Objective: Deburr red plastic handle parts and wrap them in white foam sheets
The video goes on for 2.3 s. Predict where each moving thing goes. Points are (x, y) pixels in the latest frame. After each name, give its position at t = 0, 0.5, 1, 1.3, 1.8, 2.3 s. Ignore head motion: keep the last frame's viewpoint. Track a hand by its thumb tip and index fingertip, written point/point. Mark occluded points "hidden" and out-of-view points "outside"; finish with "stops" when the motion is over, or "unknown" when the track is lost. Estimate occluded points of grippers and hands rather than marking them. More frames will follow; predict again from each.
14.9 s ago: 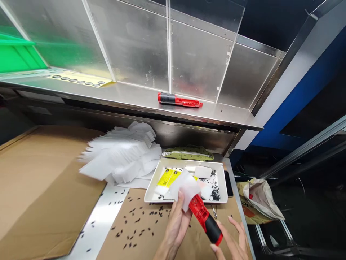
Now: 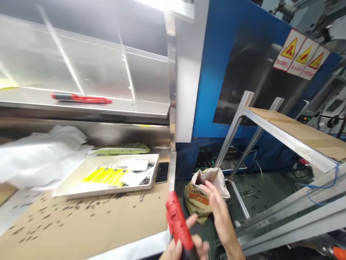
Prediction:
red and black plastic handle: (186, 212) (87, 259) (62, 240) (65, 226) (73, 204) (71, 198)
right hand: (212, 198)/(201, 192) (121, 259)/outside (89, 240)/(93, 249) (89, 228)/(94, 236) (91, 215)/(101, 216) (139, 187)/(142, 183)

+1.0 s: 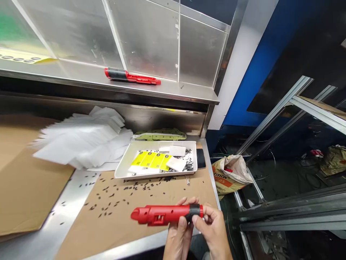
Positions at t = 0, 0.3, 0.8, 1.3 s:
red and black plastic handle: (168, 214) (163, 203) (159, 184) (148, 178)
left hand: (182, 214)/(184, 201) (178, 204)/(182, 193) (168, 185)/(173, 177) (151, 179)/(159, 173)
right hand: (192, 216)/(191, 222) (188, 206)/(190, 212) (184, 194)/(185, 195) (199, 170)/(198, 166)

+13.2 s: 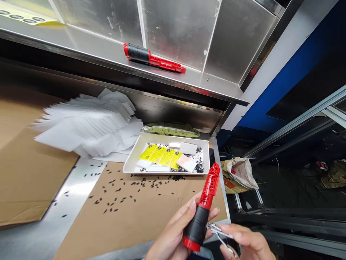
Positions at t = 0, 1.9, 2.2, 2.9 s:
red and black plastic handle: (203, 206) (177, 213) (172, 207) (187, 216)
white sponge block with pink stain: (187, 163) (187, 163) (187, 163) (222, 180)

